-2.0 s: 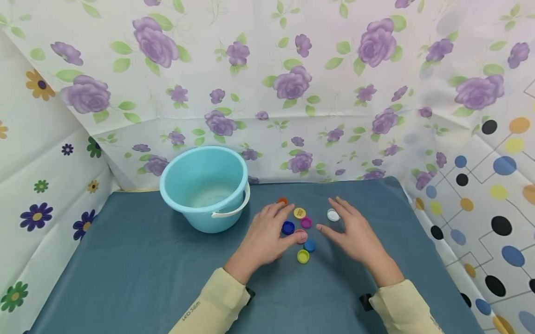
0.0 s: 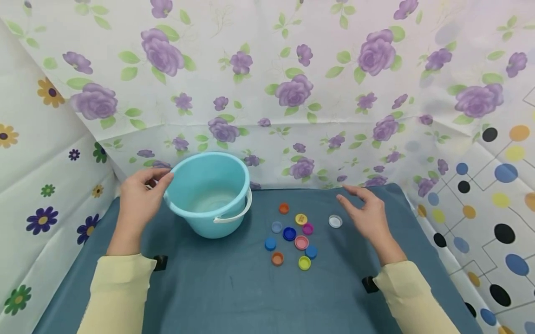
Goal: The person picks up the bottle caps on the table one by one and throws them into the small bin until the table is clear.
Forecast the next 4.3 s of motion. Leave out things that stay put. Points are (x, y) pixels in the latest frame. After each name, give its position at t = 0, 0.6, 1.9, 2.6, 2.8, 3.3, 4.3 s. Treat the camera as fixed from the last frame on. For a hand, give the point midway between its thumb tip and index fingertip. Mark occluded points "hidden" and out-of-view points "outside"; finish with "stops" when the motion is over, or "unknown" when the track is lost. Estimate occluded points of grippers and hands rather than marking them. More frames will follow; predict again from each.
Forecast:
left hand: (170, 172) (162, 180) (165, 189) stops
right hand: (336, 191) (338, 201) (334, 216) (330, 219) stops

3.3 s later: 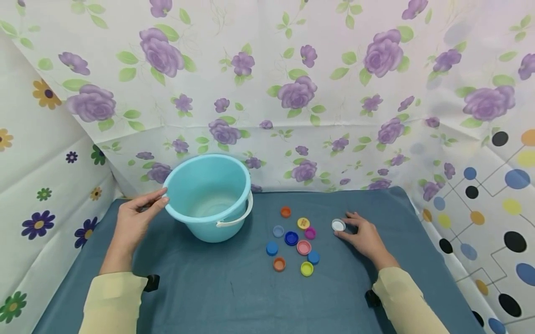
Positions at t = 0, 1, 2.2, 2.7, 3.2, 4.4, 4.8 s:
white bottle cap: (339, 225) (337, 228) (301, 186) (260, 171) (228, 175) (215, 186) hidden
right hand: (333, 223) (332, 226) (298, 187) (258, 173) (228, 176) (215, 188) (215, 188)

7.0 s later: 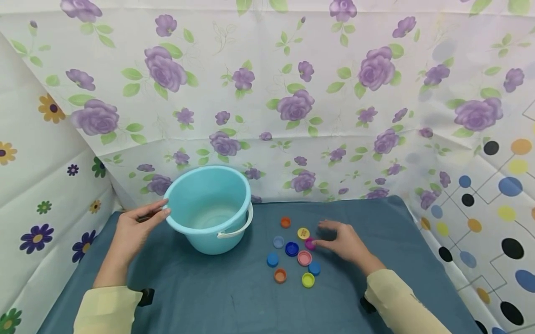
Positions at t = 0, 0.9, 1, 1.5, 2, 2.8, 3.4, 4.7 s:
magenta bottle cap: (309, 244) (309, 244) (309, 244) (309, 244) (310, 243) (312, 241) (311, 218) (246, 185)
right hand: (311, 232) (307, 242) (307, 242) (306, 242) (305, 243) (308, 240) (306, 219) (243, 186)

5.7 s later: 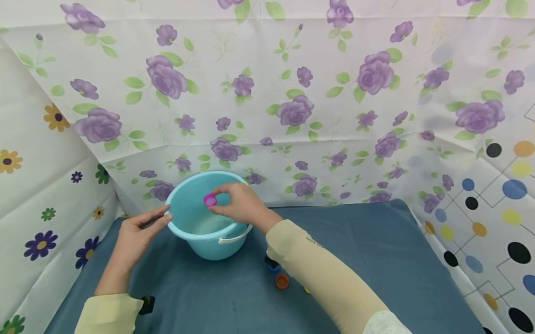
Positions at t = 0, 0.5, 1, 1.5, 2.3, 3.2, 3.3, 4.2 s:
magenta bottle cap: (210, 199) (199, 232) stops
right hand: (208, 202) (209, 204) (210, 200) (245, 188) (298, 206) (304, 225) (303, 227) (299, 237)

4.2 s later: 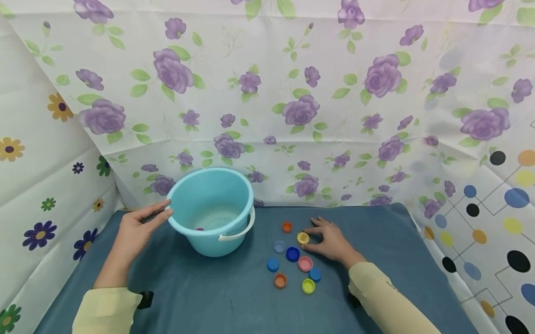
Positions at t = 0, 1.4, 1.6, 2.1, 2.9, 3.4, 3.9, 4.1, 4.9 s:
yellow printed bottle cap: (303, 238) (308, 231) (308, 227) (299, 211) (248, 187) (227, 183) (215, 190) (213, 193) (206, 228)
right hand: (299, 237) (302, 232) (302, 227) (294, 212) (246, 189) (225, 185) (214, 191) (213, 195) (213, 199)

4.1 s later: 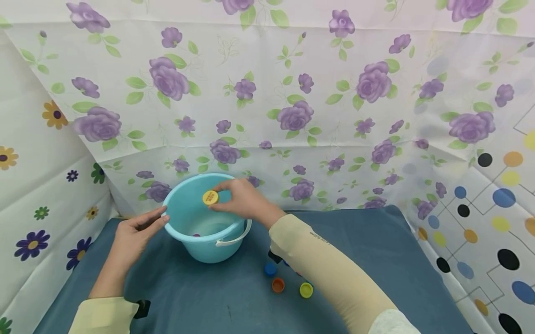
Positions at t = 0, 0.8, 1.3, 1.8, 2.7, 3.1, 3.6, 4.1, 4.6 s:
yellow printed bottle cap: (211, 198) (205, 231) stops
right hand: (210, 200) (209, 204) (210, 204) (225, 195) (277, 206) (280, 212) (278, 220) (279, 225) (278, 228)

